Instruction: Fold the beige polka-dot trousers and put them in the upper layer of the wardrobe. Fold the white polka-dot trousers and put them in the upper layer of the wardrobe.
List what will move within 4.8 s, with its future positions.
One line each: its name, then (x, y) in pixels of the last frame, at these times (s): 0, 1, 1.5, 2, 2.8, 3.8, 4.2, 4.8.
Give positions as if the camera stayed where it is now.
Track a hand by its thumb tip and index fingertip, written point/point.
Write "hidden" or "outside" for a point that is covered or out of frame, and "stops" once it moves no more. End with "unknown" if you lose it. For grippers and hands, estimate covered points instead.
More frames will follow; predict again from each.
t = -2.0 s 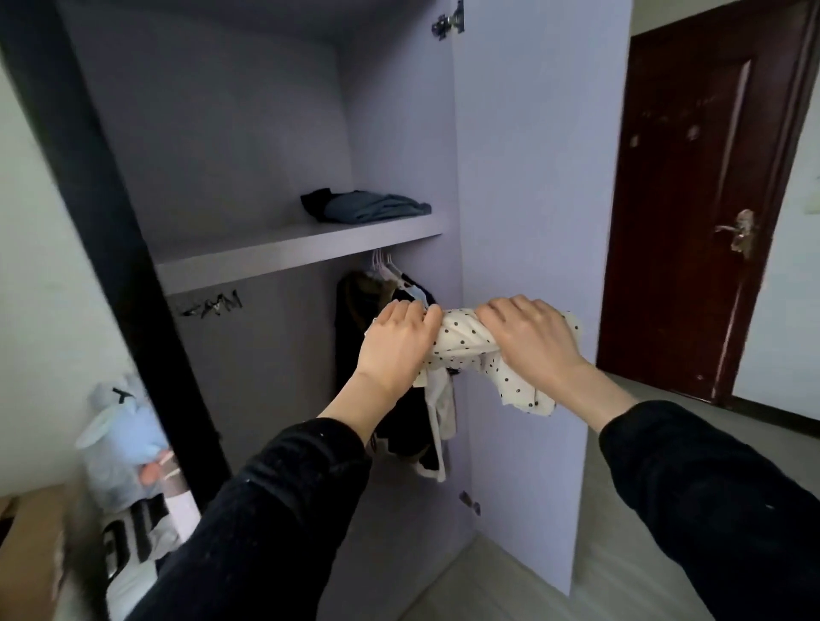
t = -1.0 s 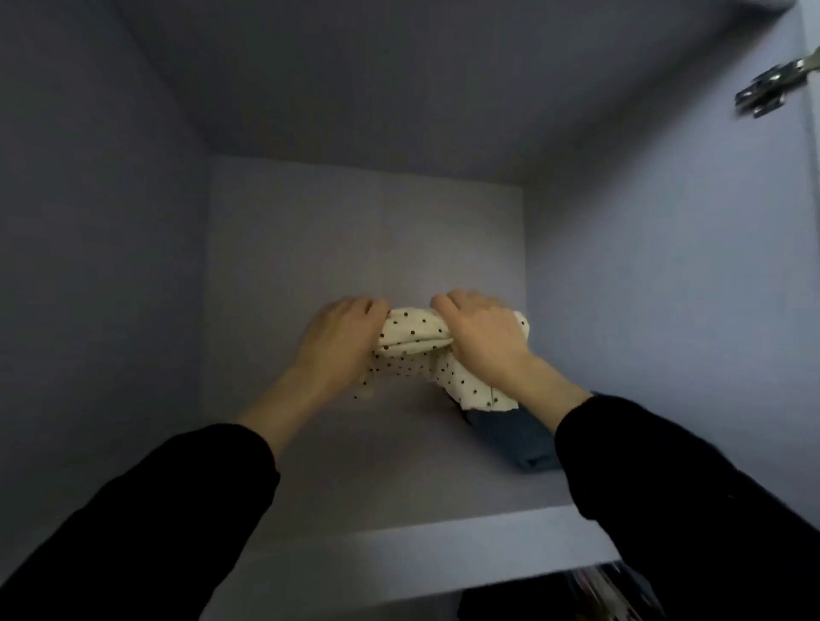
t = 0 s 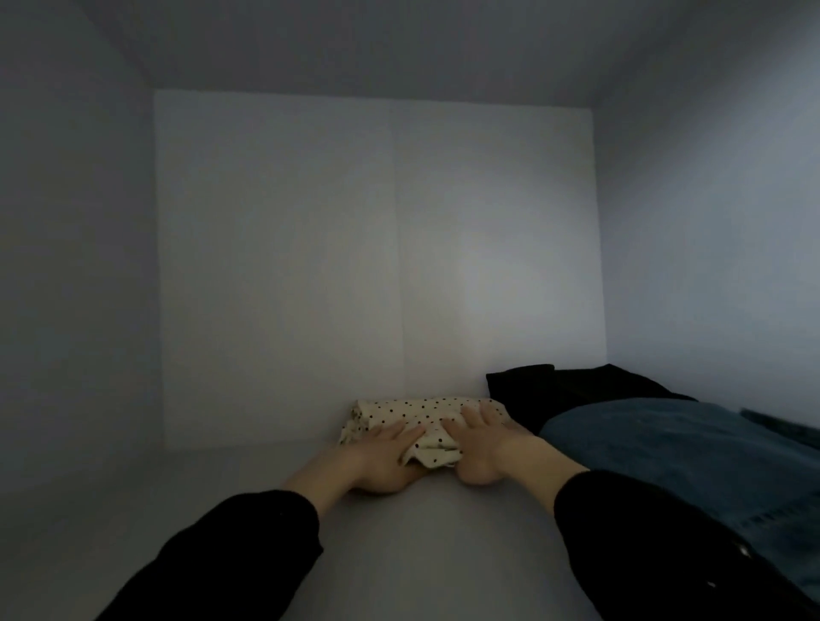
beige polka-dot trousers: (428, 425) (484, 611) stops

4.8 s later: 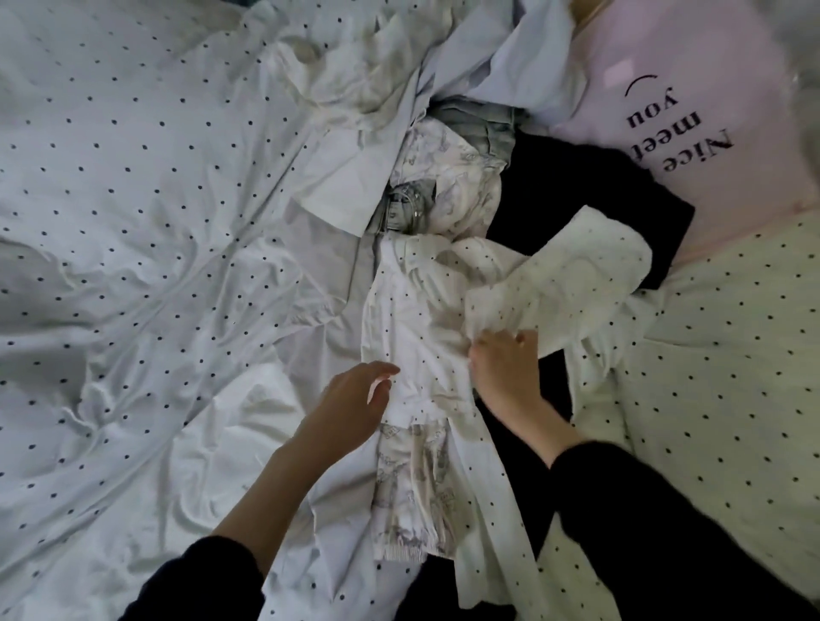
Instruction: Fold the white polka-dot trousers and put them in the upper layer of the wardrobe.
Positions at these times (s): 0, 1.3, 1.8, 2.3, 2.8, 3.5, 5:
white polka-dot trousers: (455, 333) (449, 400) outside hidden hidden outside outside
left hand: (385, 377)/(398, 364) (332, 414)/(338, 396) unknown
right hand: (484, 371)/(479, 373) (534, 309)/(553, 311) unknown

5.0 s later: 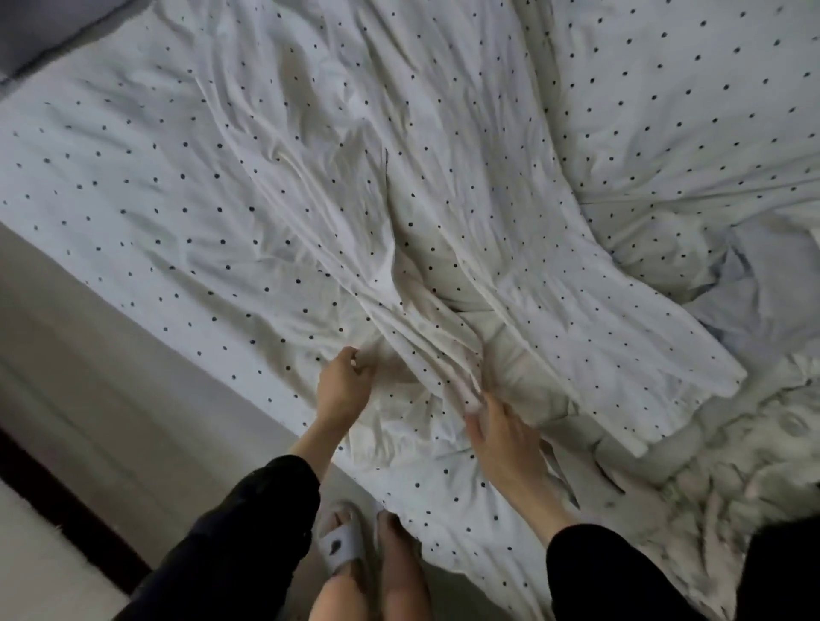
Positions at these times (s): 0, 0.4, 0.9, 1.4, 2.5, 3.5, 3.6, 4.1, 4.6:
white polka-dot trousers: (429, 179) (432, 195) (447, 227) (403, 263) (404, 286) (392, 317) (411, 313) (451, 327) (524, 298)
left hand: (367, 364)/(360, 356) (375, 429)/(356, 389) (437, 506)/(434, 516) (424, 549)/(435, 532) (353, 559)/(367, 585) (297, 595)/(311, 608) (332, 606)/outside outside (604, 494)/(601, 464)
right hand: (470, 410)/(482, 387) (457, 407)/(460, 419) (494, 475)/(487, 489) (457, 481)/(443, 481) (517, 541)/(522, 545) (500, 529)/(500, 534) (537, 533)/(536, 538) (596, 552)/(604, 576) (724, 388)/(722, 392)

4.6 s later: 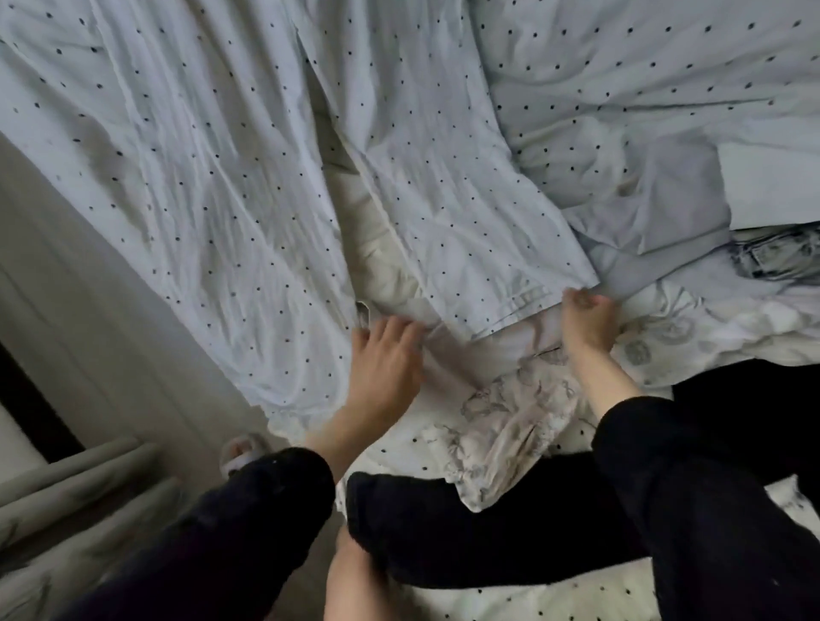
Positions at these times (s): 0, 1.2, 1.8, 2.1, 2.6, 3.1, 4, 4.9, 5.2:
white polka-dot trousers: (352, 128) (377, 146) (336, 129) (336, 129) (304, 97) (298, 85) (333, 18) (371, 129) (380, 144)
left hand: (409, 360)/(417, 333) (479, 429)/(493, 430) (322, 371)/(347, 338) (195, 167)/(210, 125) outside outside outside (290, 42)/(320, 24) (265, 176)/(293, 162)
right hand: (570, 287)/(576, 299) (630, 379)/(626, 375) (447, 323)/(461, 300) (350, 147)/(378, 130) outside outside outside (314, 101)/(334, 108) (294, 213)/(313, 211)

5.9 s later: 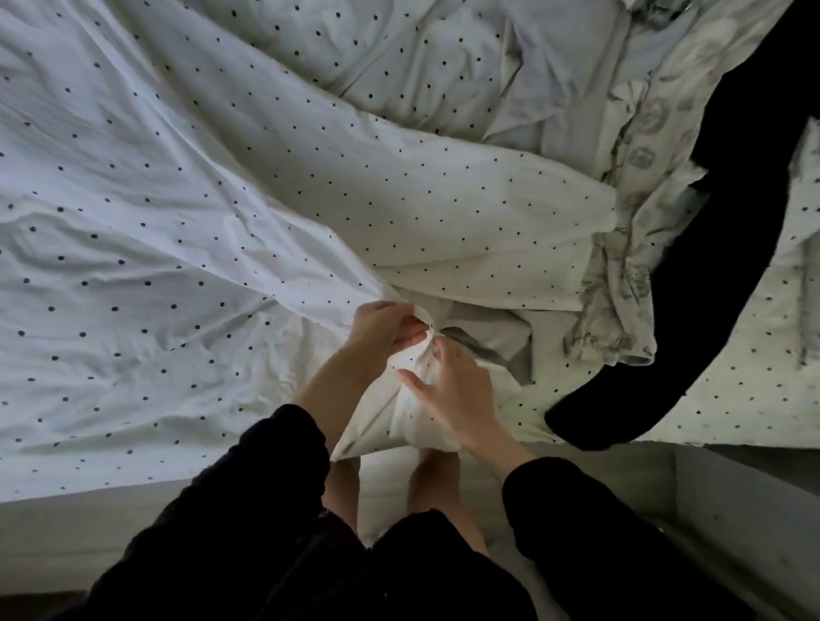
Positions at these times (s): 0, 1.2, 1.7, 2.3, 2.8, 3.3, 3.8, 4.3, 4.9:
white polka-dot trousers: (295, 205) (311, 190) (361, 170) (363, 177) (357, 171) (358, 169) (373, 189) (342, 196) (333, 200)
left hand: (409, 312)/(415, 315) (458, 267)/(433, 261) (566, 199)/(564, 205) (381, 167)/(399, 140) (348, 99)/(342, 100) (449, 225)/(468, 192) (458, 298)/(477, 254) (424, 322)/(445, 274) (407, 334)/(435, 284)
right hand: (398, 364)/(432, 345) (509, 253)/(500, 255) (597, 207)/(580, 224) (622, 199)/(637, 201) (637, 173)/(632, 170) (584, 237)/(593, 231) (594, 282)/(590, 289) (557, 298)/(569, 298) (583, 328)/(585, 332)

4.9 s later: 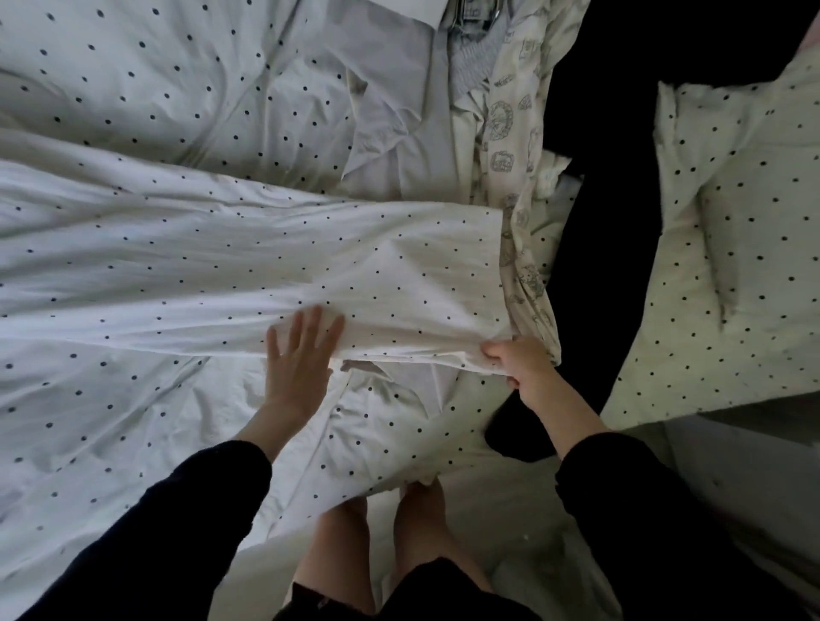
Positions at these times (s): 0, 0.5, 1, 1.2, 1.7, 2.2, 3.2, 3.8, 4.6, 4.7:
white polka-dot trousers: (218, 269) (214, 311) (214, 311) (214, 311) (149, 292) (45, 266) outside (115, 313) (212, 293) (246, 309)
left hand: (313, 390)/(330, 332) (364, 426)/(378, 383) (16, 327)/(63, 281) outside/(28, 188) (57, 171)/(59, 171) outside outside outside (152, 294)/(166, 273) (138, 291)/(149, 269)
right hand: (480, 344)/(489, 345) (512, 376)/(528, 362) (233, 295)/(244, 267) (196, 254)/(203, 240) (220, 216)/(239, 214) outside outside (3, 276)/(8, 235) (217, 242)/(175, 255) (242, 272)/(235, 282)

